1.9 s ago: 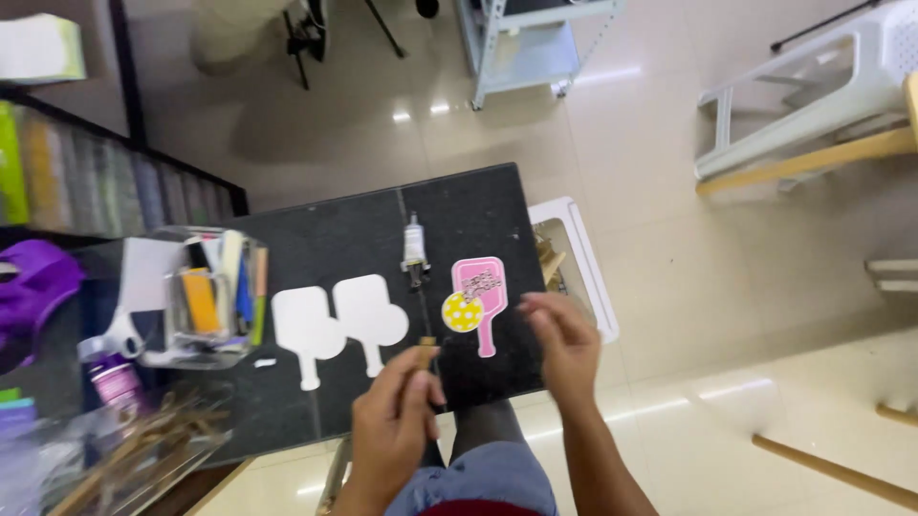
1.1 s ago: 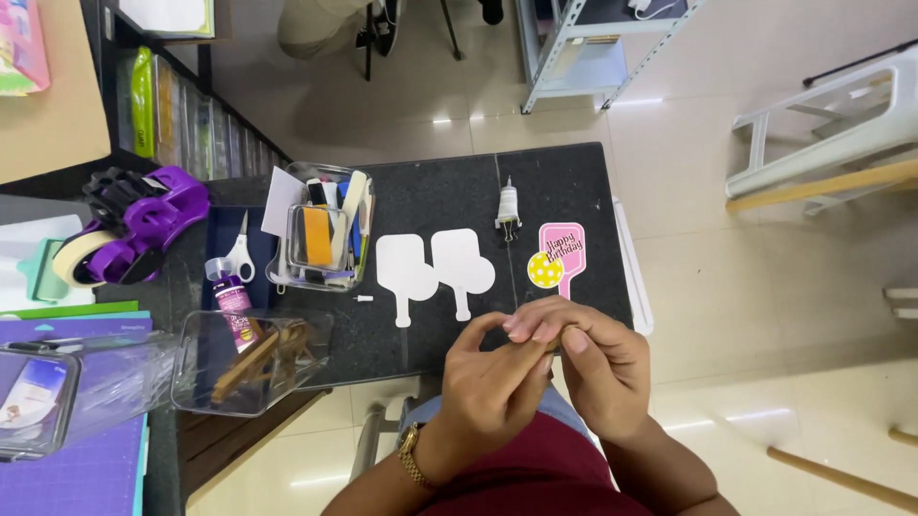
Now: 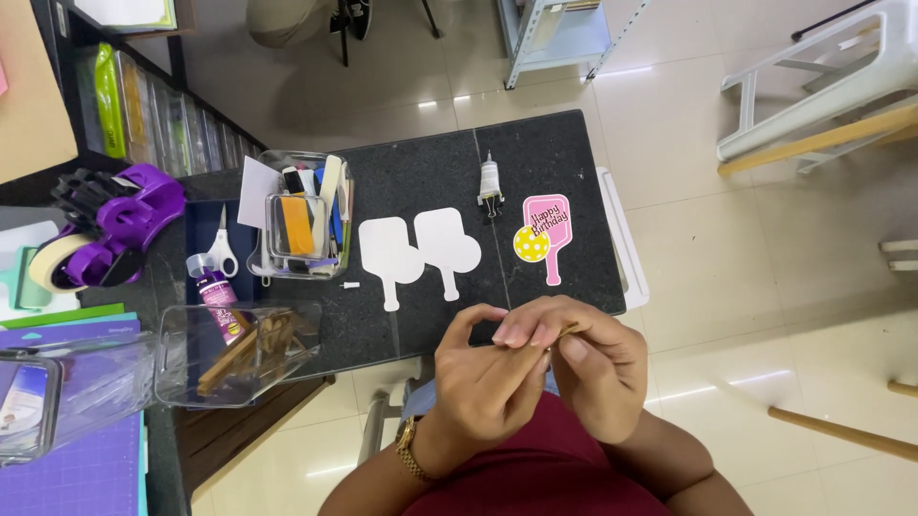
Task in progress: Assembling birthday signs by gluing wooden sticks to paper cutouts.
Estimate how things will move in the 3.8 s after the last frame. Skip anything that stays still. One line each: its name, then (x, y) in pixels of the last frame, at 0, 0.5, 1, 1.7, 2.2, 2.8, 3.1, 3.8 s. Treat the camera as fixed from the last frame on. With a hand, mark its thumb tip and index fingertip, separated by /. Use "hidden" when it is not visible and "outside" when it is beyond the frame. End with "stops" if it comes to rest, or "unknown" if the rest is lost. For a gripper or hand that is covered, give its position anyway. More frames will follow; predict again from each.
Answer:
clear acrylic stick: (561, 334) hidden hidden hidden (574, 383) (570, 375) (562, 353) (573, 347)
brown backing paper strip: (565, 330) hidden hidden hidden (577, 383) (571, 373) (565, 351) (577, 344)
left hand: (533, 348)/(554, 327) (544, 357)/(559, 346) (546, 361)/(559, 351) (542, 382)/(559, 366) (547, 390)/(572, 367) (550, 372)/(566, 357) (539, 369)/(551, 341) (530, 360)/(562, 333)
right hand: (569, 336)/(534, 347) (584, 345)/(547, 362) (583, 349)/(547, 366) (578, 377)/(540, 380) (573, 377)/(595, 383) (582, 352)/(587, 366) (581, 342)/(576, 345) (595, 328)/(592, 341)

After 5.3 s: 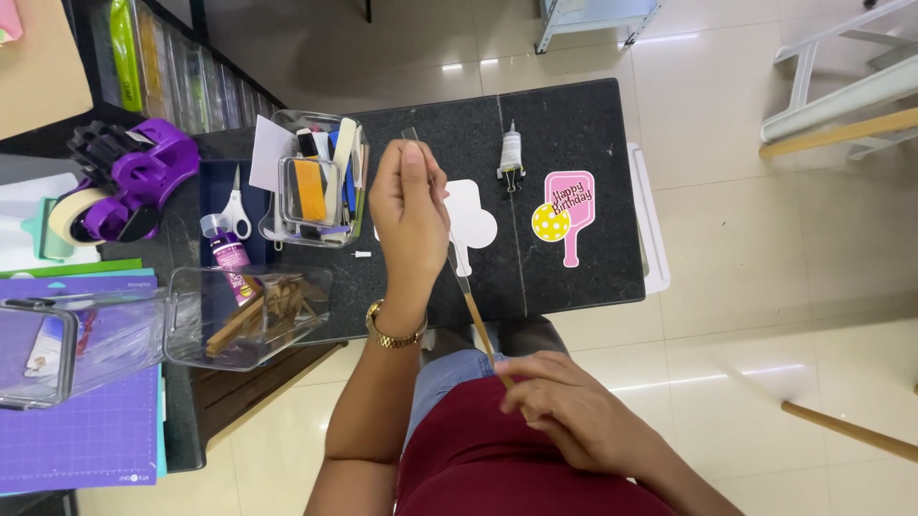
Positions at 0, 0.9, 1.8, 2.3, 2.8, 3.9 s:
pink Happy Birthday paddle cutout with white back: (567, 208) (567, 208) (568, 205) (651, 215) (541, 220) (541, 220)
clear acrylic stick: (436, 208) (388, 266) (437, 293) hidden hidden (552, 283)
glue tube with binder clip: (511, 152) (511, 152) (511, 152) (511, 152) (511, 152) (652, 337)
left hand: (413, 148)/(441, 175) (389, 269)/(407, 280) (433, 298)/(451, 293) (415, 302)/(430, 294) (391, 332)/(409, 324) (528, 336)/(535, 330)
right hand: (531, 407)/(534, 424) (682, 232)/(660, 239) (568, 200)/(606, 166) (655, 213)/(687, 187) (543, 172)/(532, 142) (619, 343)/(626, 305)

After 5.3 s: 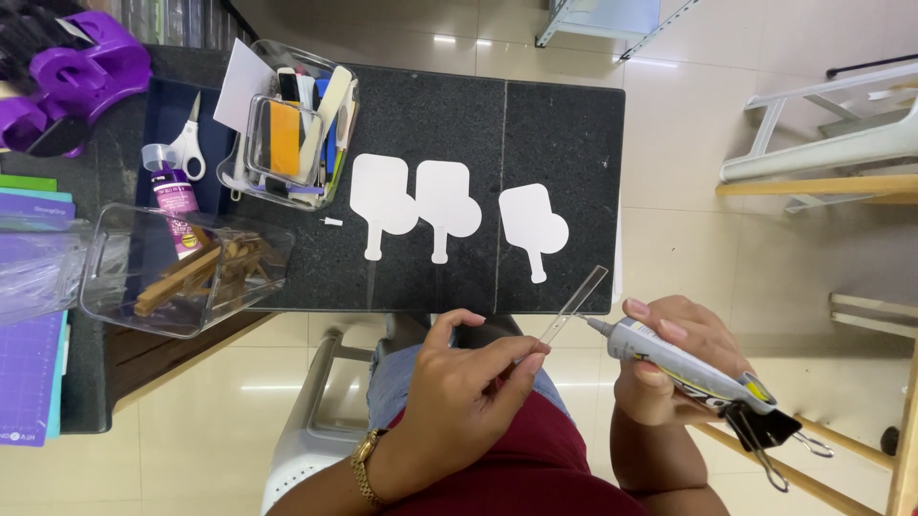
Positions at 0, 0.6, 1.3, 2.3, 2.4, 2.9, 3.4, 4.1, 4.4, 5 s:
clear acrylic stick: (572, 305) (577, 310) (575, 307) (470, 271) (407, 268) (360, 277) (417, 263) (554, 299) (530, 294) (527, 297)
glue tube with binder clip: (686, 373) (693, 357) (709, 334) (632, 211) (562, 161) (496, 126) stops
left hand: (535, 358)/(543, 354) (538, 358)/(547, 359) (537, 355)/(542, 353) (455, 331)/(471, 324) (403, 328)/(420, 321) (359, 319)/(385, 331) (408, 306)/(426, 298) (523, 248)/(539, 223) stops
right hand: (644, 356)/(666, 333) (651, 343)/(664, 312) (662, 321)/(690, 289) (614, 183)/(630, 187) (559, 157)/(553, 134) (522, 135)/(488, 116) (479, 222)/(476, 214) (549, 331)/(547, 333) (527, 327)/(525, 331) (522, 326)/(523, 328)

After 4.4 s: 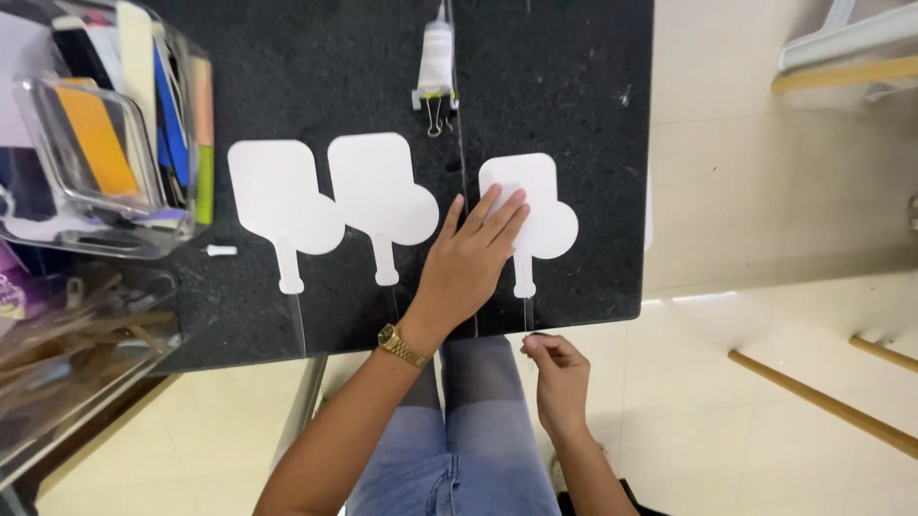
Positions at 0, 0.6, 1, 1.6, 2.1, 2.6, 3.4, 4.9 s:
pink Happy Birthday paddle cutout with white back: (525, 209) (503, 201) stops
clear acrylic stick: (528, 294) (525, 295) (524, 295) (526, 296) (526, 297) (527, 293) (526, 293) (494, 293)
left hand: (507, 240)/(528, 205) (507, 240)/(534, 207) (509, 237)/(535, 207) (533, 253)/(533, 206) (536, 256)/(534, 207) (537, 255)/(534, 207) (539, 253)/(536, 208) (523, 243)/(531, 207)
right hand: (527, 339)/(525, 344) (520, 337)/(522, 339) (520, 336)/(522, 339) (522, 336)/(525, 338) (520, 336)/(524, 338) (528, 319)/(528, 295) (529, 305)/(525, 288) (553, 291)/(554, 263)

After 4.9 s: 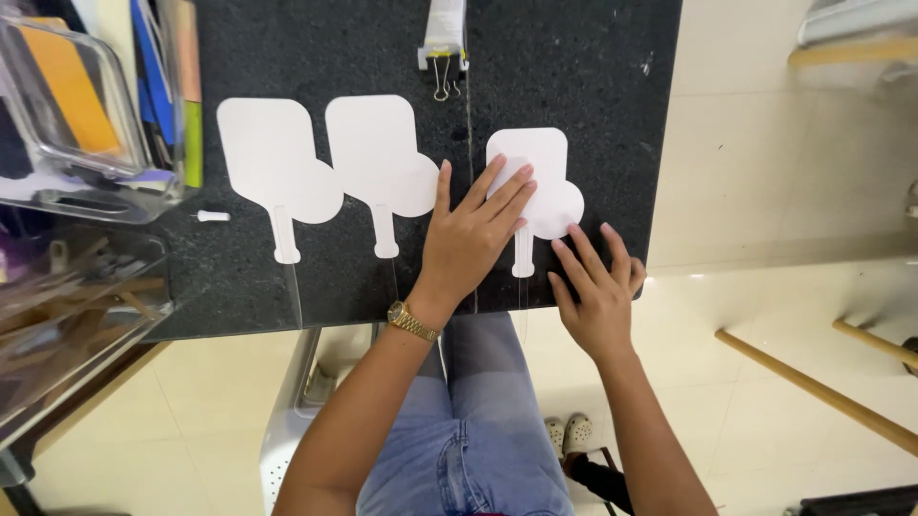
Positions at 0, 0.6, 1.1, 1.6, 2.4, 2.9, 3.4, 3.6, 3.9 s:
glue tube with binder clip: (445, 29) (445, 29) (443, 16) (514, 198) outside outside outside outside outside
small white glue cap: (212, 216) (212, 216) (228, 242) (252, 280) hidden hidden hidden hidden hidden
left hand: (527, 218)/(538, 181) (307, 217)/(320, 198) (226, 235)/(232, 210) (259, 273)/(228, 239) unknown
right hand: (555, 268)/(557, 240) (544, 209)/(548, 176) (441, 0)/(423, 0) (475, 191)/(477, 164) outside outside outside outside unknown

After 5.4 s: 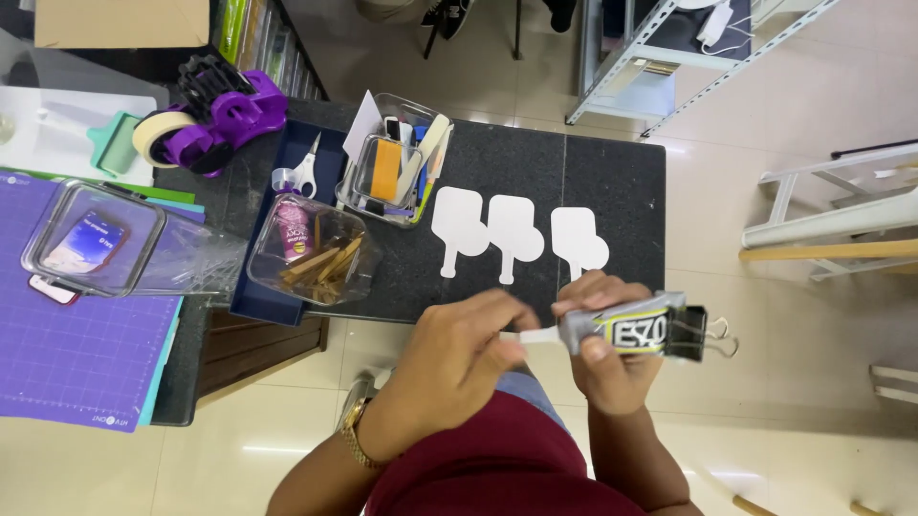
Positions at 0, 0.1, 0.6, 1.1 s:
glue tube with binder clip: (625, 330) (606, 337) (542, 323) (487, 264)
small white glue cap: (538, 335) (532, 341) (485, 351) (462, 305)
left hand: (517, 341)/(528, 346) (529, 337)/(517, 372) (491, 359)/(503, 374) (462, 313)/(465, 319)
right hand: (581, 342)/(592, 308) (566, 348)/(574, 315) (507, 350)/(510, 321) (453, 277)/(469, 286)

